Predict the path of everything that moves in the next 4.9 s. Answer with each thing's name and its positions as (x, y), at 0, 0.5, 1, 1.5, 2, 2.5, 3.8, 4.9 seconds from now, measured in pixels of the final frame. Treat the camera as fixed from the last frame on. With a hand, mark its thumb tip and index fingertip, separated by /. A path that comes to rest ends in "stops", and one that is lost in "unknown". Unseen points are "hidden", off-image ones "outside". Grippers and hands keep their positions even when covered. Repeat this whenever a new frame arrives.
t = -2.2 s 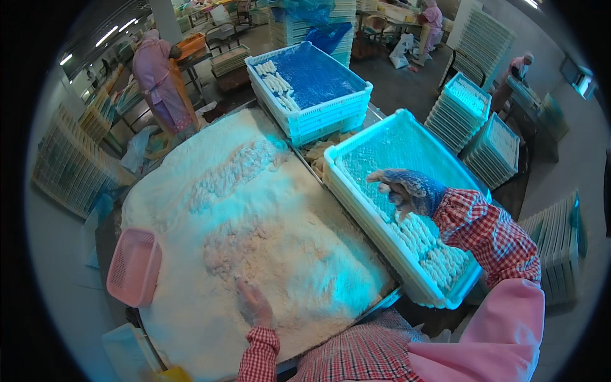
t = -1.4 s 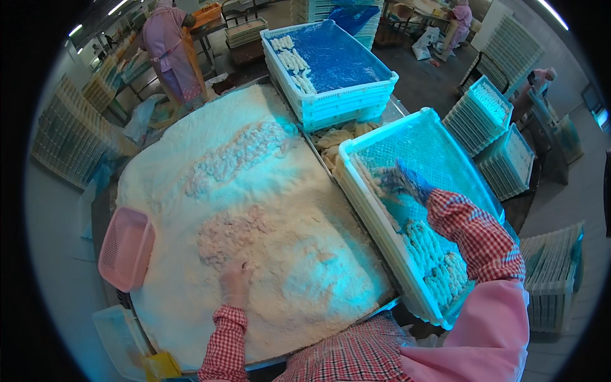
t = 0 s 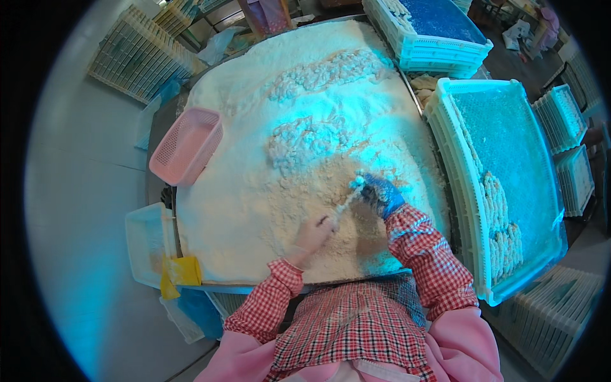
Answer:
flour-coated food strip: (347, 201) (342, 186) (348, 183) (371, 181) (377, 200) (394, 215) (500, 239) hidden
left hand: (333, 223)/(336, 220) (345, 200)/(340, 187) (354, 186)/(356, 172) (371, 197)/(366, 176) (387, 200)/(382, 175) (363, 202)/(362, 182) (346, 237)/(343, 211) (335, 185)/(331, 173)
right hand: (363, 173)/(355, 173) (401, 167)/(401, 146) (385, 179)/(388, 149) (385, 173)/(375, 177) (389, 193)/(382, 175) (404, 196)/(392, 203) (509, 223)/(494, 225) (458, 202)/(454, 193)

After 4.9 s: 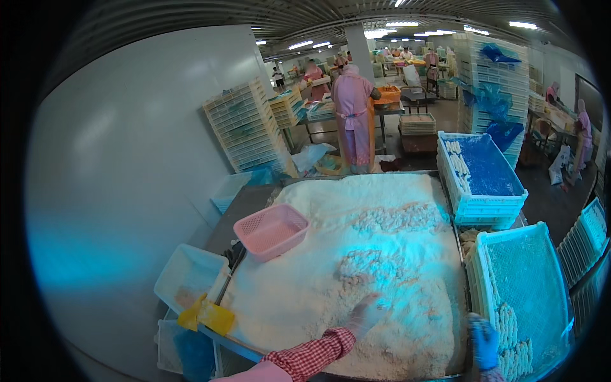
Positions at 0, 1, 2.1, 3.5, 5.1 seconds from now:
flour-coated food strip: hidden (442, 307) (389, 317) (388, 333) (396, 335)
left hand: (383, 304)/(382, 295) (381, 321)/(381, 309) (379, 320)/(380, 313) (394, 325)/(395, 307) (402, 328)/(403, 311)
right hand: (474, 325)/(473, 319) (445, 303)/(437, 303) (409, 314)/(397, 309) (401, 330)/(393, 321) (413, 331)/(405, 322)

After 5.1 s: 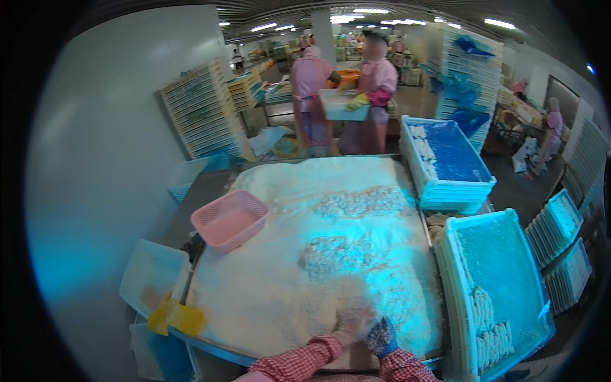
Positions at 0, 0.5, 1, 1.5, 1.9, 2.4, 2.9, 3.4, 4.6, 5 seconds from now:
flour-coated food strip: (370, 323) (366, 319) (514, 337) hidden hidden hidden hidden hidden hidden hidden
flour-coated food strip: hidden hidden hidden hidden hidden (353, 318) (403, 302) (354, 312) (376, 322) (375, 316)
left hand: (376, 315)/(375, 298) (369, 315)/(366, 301) (331, 328)/(332, 308) (353, 335)/(353, 313) (307, 260)/(300, 255) (331, 295)/(335, 285) (340, 315)/(339, 303) (338, 311)/(336, 305) (362, 321)/(363, 307) (375, 317)/(373, 298)
right hand: (387, 318)/(378, 309) (376, 313)/(361, 306) (524, 318)/(514, 320) (533, 326)/(525, 326) (502, 322)/(506, 309) (360, 325)/(357, 315) (402, 305)/(401, 300) (359, 320)/(363, 301) (379, 322)/(378, 317) (386, 317)/(379, 303)

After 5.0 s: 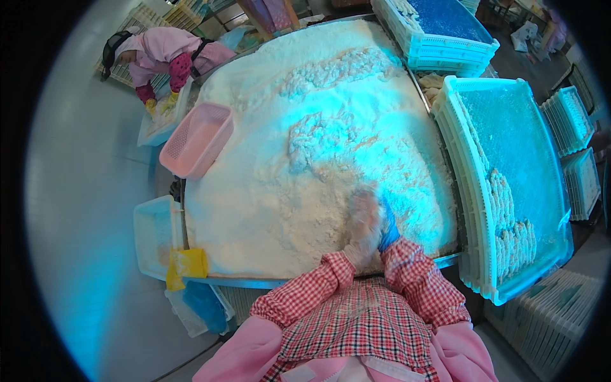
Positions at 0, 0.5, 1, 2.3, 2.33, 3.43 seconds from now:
flour-coated food strip: (374, 205) (460, 147) (471, 123) hidden hidden hidden
flour-coated food strip: hidden hidden (293, 143) (310, 203) (312, 202) (346, 206)
left hand: (373, 207)/(367, 184) (314, 145)/(308, 135) (296, 146)/(293, 142) (326, 205)/(317, 196) (328, 207)/(319, 197) (350, 212)/(348, 200)
right hand: (386, 205)/(376, 187) (465, 118)/(450, 124) (483, 105)/(472, 109) (389, 207)/(390, 206) (390, 204)/(391, 203) (385, 204)/(380, 199)

